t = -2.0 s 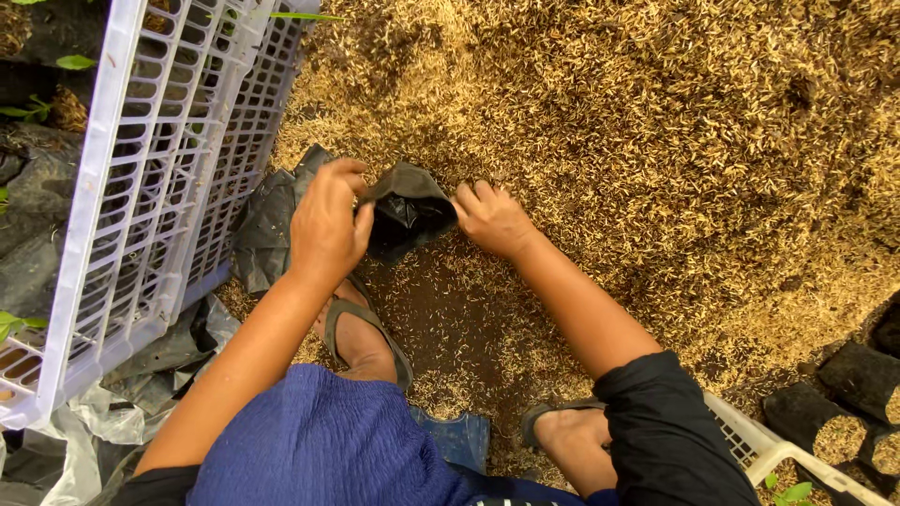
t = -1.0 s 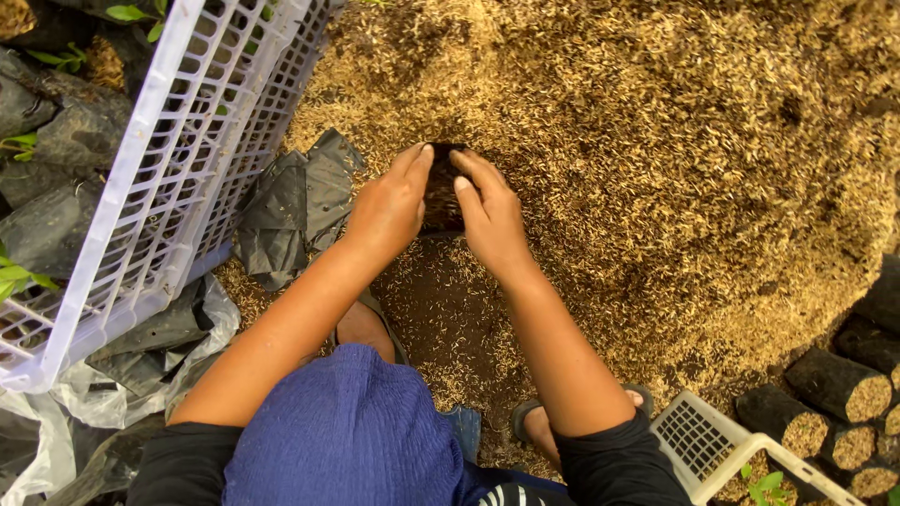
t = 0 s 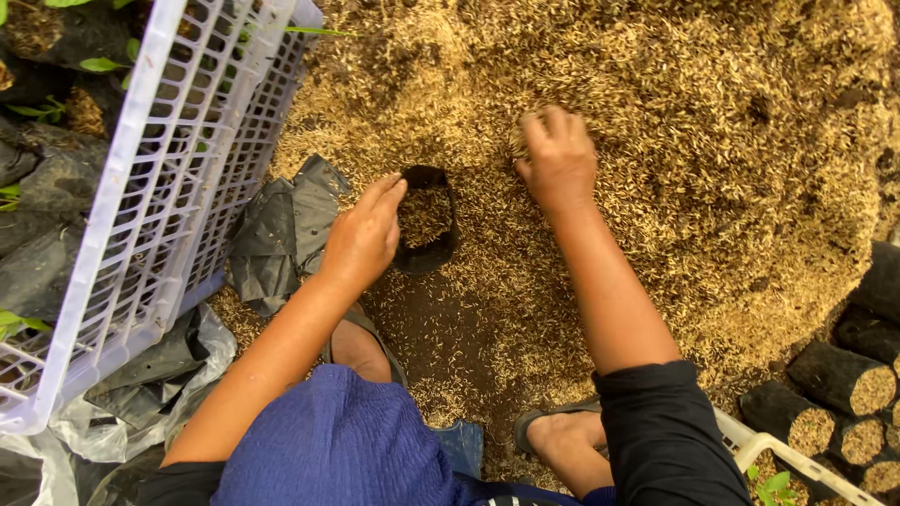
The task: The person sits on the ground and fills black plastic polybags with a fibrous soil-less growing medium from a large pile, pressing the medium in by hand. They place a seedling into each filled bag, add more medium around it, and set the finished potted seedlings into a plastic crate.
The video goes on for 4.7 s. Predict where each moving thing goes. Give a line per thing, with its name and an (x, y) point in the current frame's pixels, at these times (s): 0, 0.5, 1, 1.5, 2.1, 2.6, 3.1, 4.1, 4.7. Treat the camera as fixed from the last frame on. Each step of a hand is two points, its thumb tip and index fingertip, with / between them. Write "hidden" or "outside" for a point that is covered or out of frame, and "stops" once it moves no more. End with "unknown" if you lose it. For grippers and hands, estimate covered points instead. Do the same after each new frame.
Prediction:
large black polybag: (425, 218) (433, 224) (426, 228) (425, 229) (422, 234) (451, 211) (434, 201) (438, 219) (432, 217)
left hand: (394, 215)/(404, 181) (405, 206)/(411, 169) (406, 223)/(404, 186) (430, 276)/(423, 252) (406, 242)/(398, 212) (418, 213)/(423, 171) (405, 209)/(401, 161) (427, 237)/(413, 231) (405, 218)/(407, 182)
right hand: (524, 146)/(528, 117) (439, 186)/(439, 172) (424, 210)/(431, 194) (694, 126)/(753, 89) (635, 187)/(660, 145) (520, 175)/(522, 147) (429, 206)/(428, 189) (566, 182)/(578, 143) (442, 207)/(439, 194)

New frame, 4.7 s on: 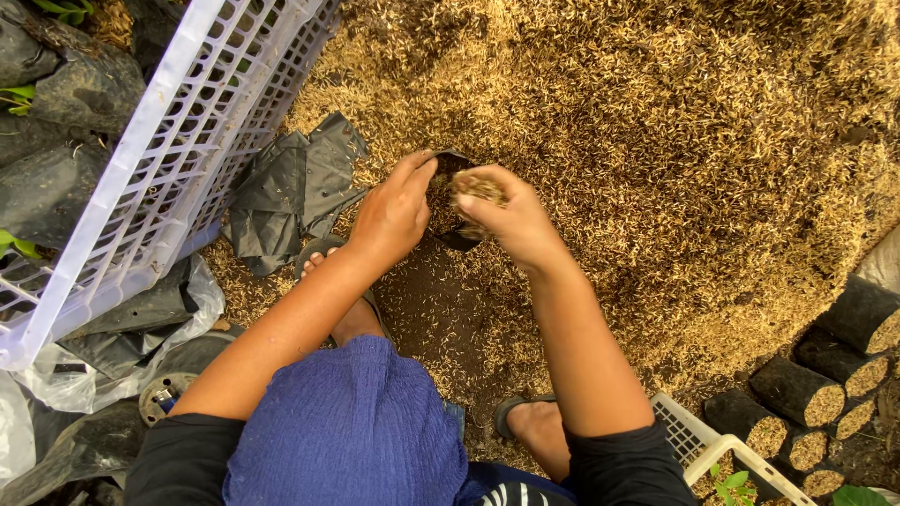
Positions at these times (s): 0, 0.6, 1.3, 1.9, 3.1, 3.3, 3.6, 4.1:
left hand: (423, 198)/(431, 161) (417, 194)/(426, 157) (431, 254)/(434, 240) (430, 235)/(433, 221) (406, 202)/(417, 168) (411, 210)/(422, 175) (410, 196)/(410, 175) (357, 208)/(351, 183)
right hand: (465, 192)/(462, 178) (452, 202)/(450, 194) (507, 317)/(486, 277) (521, 192)/(522, 181) (478, 229)/(476, 232) (468, 240)/(473, 238) (553, 193)/(565, 178) (674, 290)/(700, 220)

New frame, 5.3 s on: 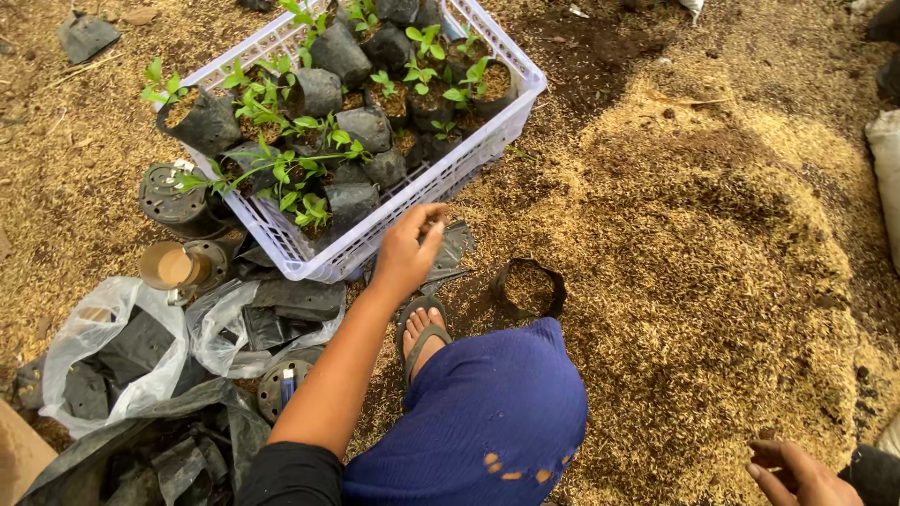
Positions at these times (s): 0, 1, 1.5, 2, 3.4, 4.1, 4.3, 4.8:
seedling with root ball: (309, 22) (309, 22) (304, 13) (642, 50) outside outside outside outside
small black polybag: (340, 55) (340, 55) (348, 62) (624, 126) (864, 349) outside (899, 357) (888, 364)
left hand: (438, 225)/(439, 206) (307, 69)/(297, 55) (332, 43)/(320, 39) (594, 106)/(592, 91) (829, 313)/(809, 316) (844, 386)/(854, 326) (808, 386)/(844, 310) (848, 398)/(872, 332)
right hand: (749, 463)/(756, 445) (725, 451)/(730, 424) (718, 448)/(724, 428) (719, 415)/(734, 382) (831, 368)/(878, 327) outside outside (864, 396)/outside

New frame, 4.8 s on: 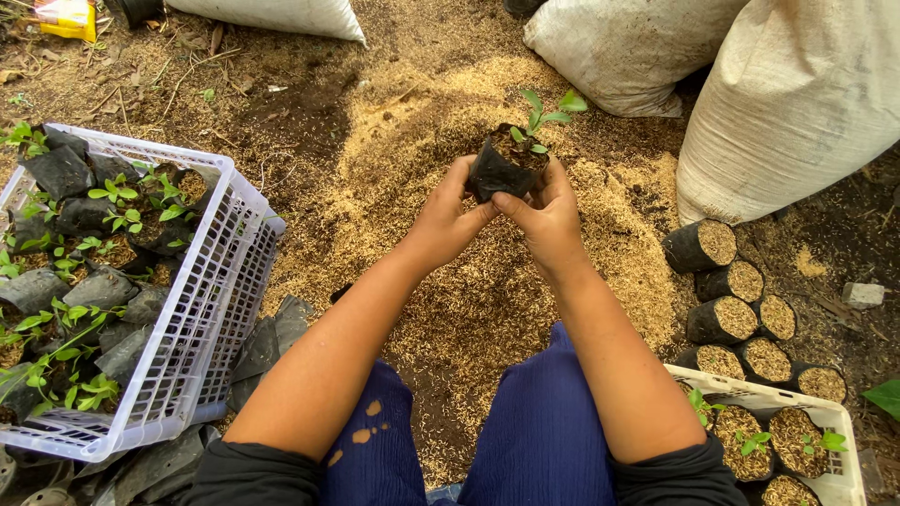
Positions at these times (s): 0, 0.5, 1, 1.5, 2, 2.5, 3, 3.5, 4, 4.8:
seedling with root ball: (529, 135) (499, 141) (480, 146) (517, 142) (479, 136) (494, 149) (536, 155) (510, 178) (498, 211) hidden
small black polybag: (503, 169) (496, 169) (475, 177) (504, 166) (477, 170) (490, 179) (469, 180) (468, 187) (464, 217) (495, 204)
left hand: (507, 204)/(492, 158) (518, 198)/(475, 149) (487, 197)/(458, 156) (493, 185)/(475, 149) (491, 185)/(464, 146) (505, 204)/(480, 155) (483, 212)/(456, 141) (434, 186)/(444, 171) (454, 206)/(456, 204) (502, 179)/(501, 176)
right hand: (499, 196)/(520, 154) (479, 188)/(518, 156) (507, 199)/(513, 165) (500, 195)/(511, 171) (475, 217)/(504, 164) (476, 209)/(502, 167) (479, 166)/(481, 136) (507, 169)/(466, 156) (497, 206)/(457, 197) (536, 208)/(496, 187)

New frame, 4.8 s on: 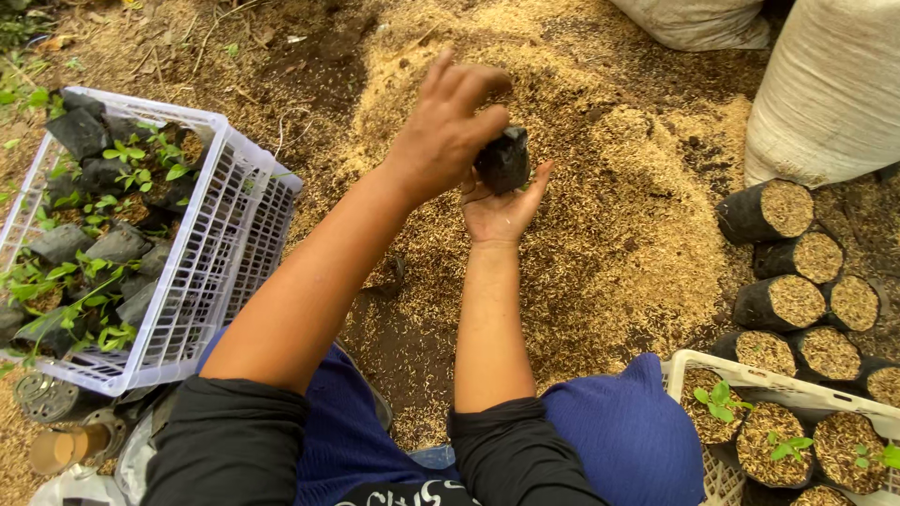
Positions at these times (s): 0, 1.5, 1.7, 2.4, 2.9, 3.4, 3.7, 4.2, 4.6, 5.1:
seedling with root ball: hidden hidden hidden hidden (510, 178) (527, 184) (499, 171) (432, 163) (426, 192) (403, 264)
small black polybag: (502, 159) (491, 167) (492, 165) (498, 163) (509, 117) (415, 128) (209, 188) outside hidden hidden
left hand: (503, 128)/(500, 125) (491, 126)/(485, 122) (487, 127)/(479, 122) (489, 118)/(481, 113) (484, 63)/(475, 65) (384, 91)/(375, 90) (163, 196)/(152, 194) outside (96, 489)/(72, 477) (341, 287)/(345, 273)
right hand: (552, 163)/(508, 138) (533, 170)/(499, 140) (531, 171)/(498, 143) (538, 172)/(507, 148) (546, 181)/(522, 155) (566, 190)/(539, 164) (544, 170)/(511, 142) (467, 142)/(431, 132) (466, 168)/(445, 161) (439, 238)/(416, 245)

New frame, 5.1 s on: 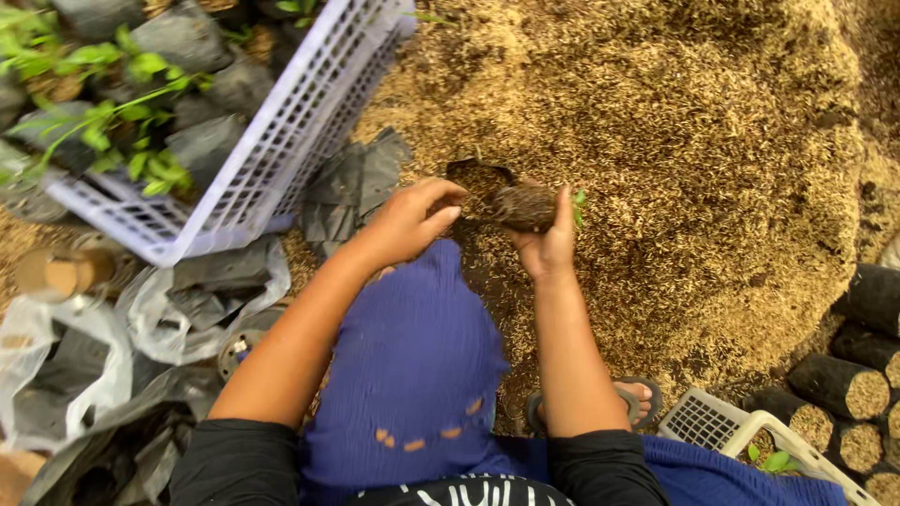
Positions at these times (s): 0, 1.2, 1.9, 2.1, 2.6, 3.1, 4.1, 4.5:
large black polybag: (478, 190) (472, 195) (474, 201) (473, 205) (478, 206) (481, 204) (469, 217) (474, 213)
seedling with root ball: (529, 208) (478, 189) (478, 195) (479, 203) stops
left hand: (455, 213)/(460, 194) (450, 217)/(444, 188) (454, 213)/(449, 199) (450, 217)/(448, 201) (453, 213)/(453, 189) (461, 212)/(460, 187) (429, 220)/(432, 202) (435, 213)/(439, 194)
right hand: (570, 187)/(529, 177) (477, 220)/(494, 174) (491, 221)/(497, 200) (498, 225)/(509, 199) (578, 238)/(590, 204) (569, 210)/(567, 197) (738, 343)/(746, 353) (757, 281)/(756, 283)

